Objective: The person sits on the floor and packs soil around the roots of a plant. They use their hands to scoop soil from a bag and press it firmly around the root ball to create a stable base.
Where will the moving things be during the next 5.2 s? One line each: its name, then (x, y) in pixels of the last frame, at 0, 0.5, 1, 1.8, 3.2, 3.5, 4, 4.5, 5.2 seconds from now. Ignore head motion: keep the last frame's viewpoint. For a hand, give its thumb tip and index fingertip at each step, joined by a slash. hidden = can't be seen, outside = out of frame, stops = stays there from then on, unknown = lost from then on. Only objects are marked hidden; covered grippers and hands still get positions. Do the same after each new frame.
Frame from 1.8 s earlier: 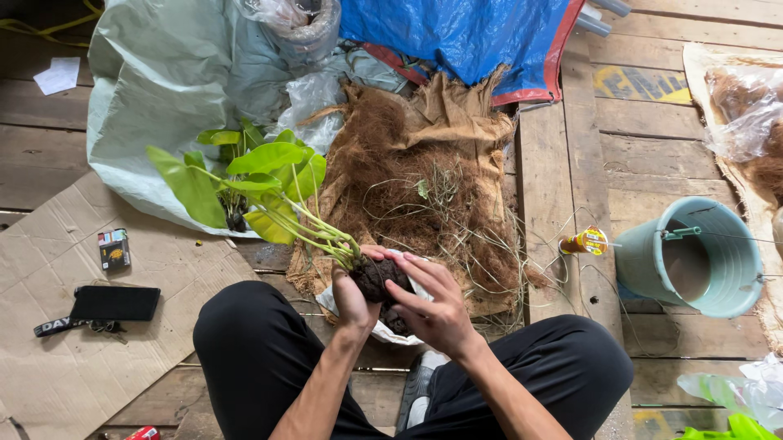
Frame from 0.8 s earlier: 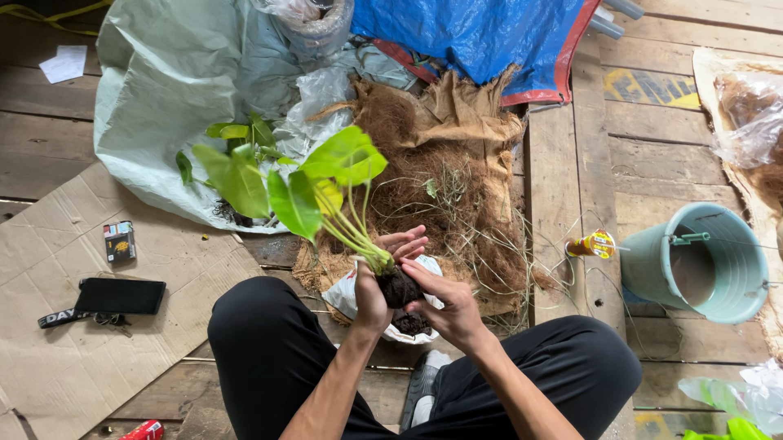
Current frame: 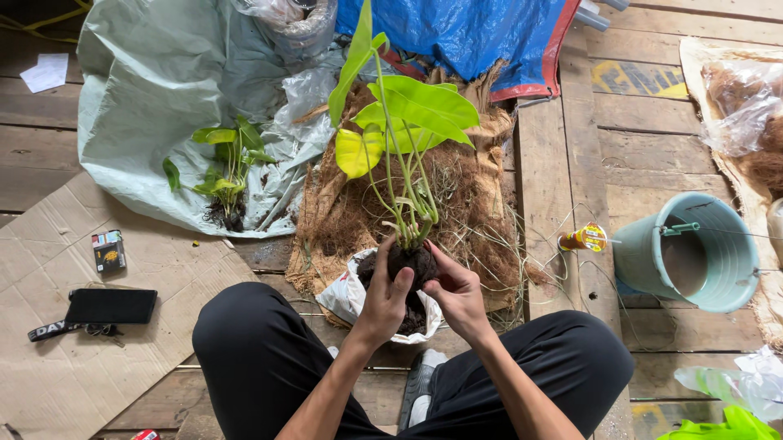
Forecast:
leafy green plant with soil root ball: (411, 230) (380, 239) (383, 246) (401, 249) (351, 245) (348, 244) (353, 249) (347, 249) (351, 254)
left hand: (409, 269)/(406, 233) (389, 251)/(409, 238) (396, 258)/(409, 255) (405, 270)/(413, 259) (357, 258)/(379, 253) (347, 257)/(371, 259) (354, 259)/(377, 261) (345, 261)/(369, 252) (352, 266)/(382, 260)
right hand: (426, 285)/(427, 242) (414, 289)/(408, 245) (426, 258)/(422, 250) (422, 265)/(418, 262) (380, 300)/(385, 262) (375, 310)/(380, 271) (376, 310)/(378, 280) (379, 303)/(387, 253) (406, 290)/(399, 251)

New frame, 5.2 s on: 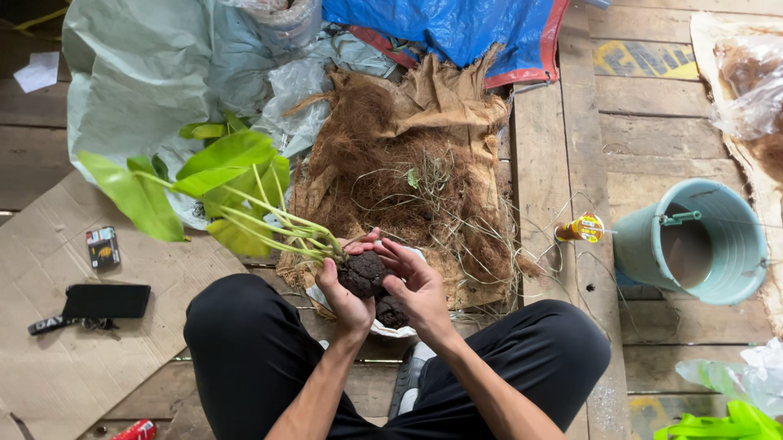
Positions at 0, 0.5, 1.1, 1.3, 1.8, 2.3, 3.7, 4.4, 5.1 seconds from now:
leafy green plant with soil root ball: (329, 248) (332, 258) (357, 240) (359, 239) (334, 242) (341, 250) (364, 248) (366, 244) (370, 249)
left hand: (330, 260)/(362, 254) (334, 269)/(362, 255) (359, 265)/(381, 247) (352, 256)/(382, 246) (339, 248)/(371, 261) (337, 254)/(373, 259) (385, 286)/(390, 261) (386, 273)/(392, 259) (394, 288)/(396, 274)
right hand: (384, 283)/(380, 245) (378, 289)/(371, 249) (400, 272)/(390, 249) (404, 268)/(388, 253) (382, 280)/(377, 257) (381, 277)/(372, 260) (408, 261)/(384, 261) (406, 253)/(382, 253) (414, 257)/(392, 259)

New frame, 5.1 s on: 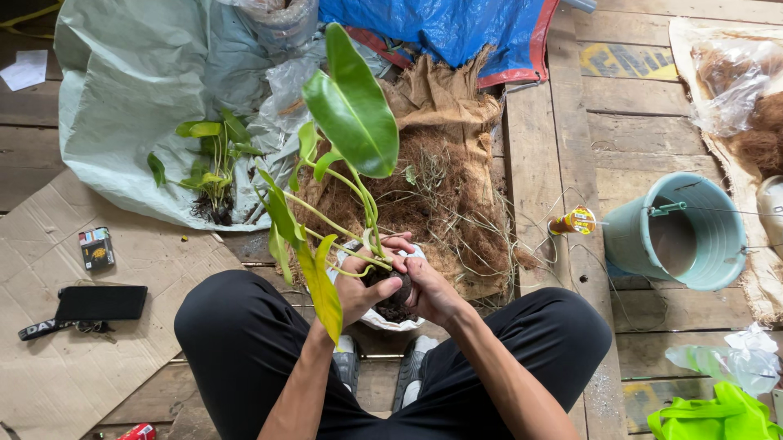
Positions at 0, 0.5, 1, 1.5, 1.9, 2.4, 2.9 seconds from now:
leafy green plant with soil root ball: (373, 247) (380, 245) (395, 228) (391, 228) (393, 224) (388, 225) (385, 227)
left hand: (402, 284)/(403, 271) (400, 279)/(403, 256) (405, 293)/(389, 230) (398, 285)/(390, 231) (401, 279)/(390, 226) (395, 283)/(387, 224) (387, 273)/(388, 223)
right hand: (415, 254)/(392, 257) (418, 251)/(394, 253) (423, 239)/(396, 244) (420, 257)/(393, 240) (422, 251)/(395, 242) (415, 251)/(389, 243) (415, 256)/(393, 238)

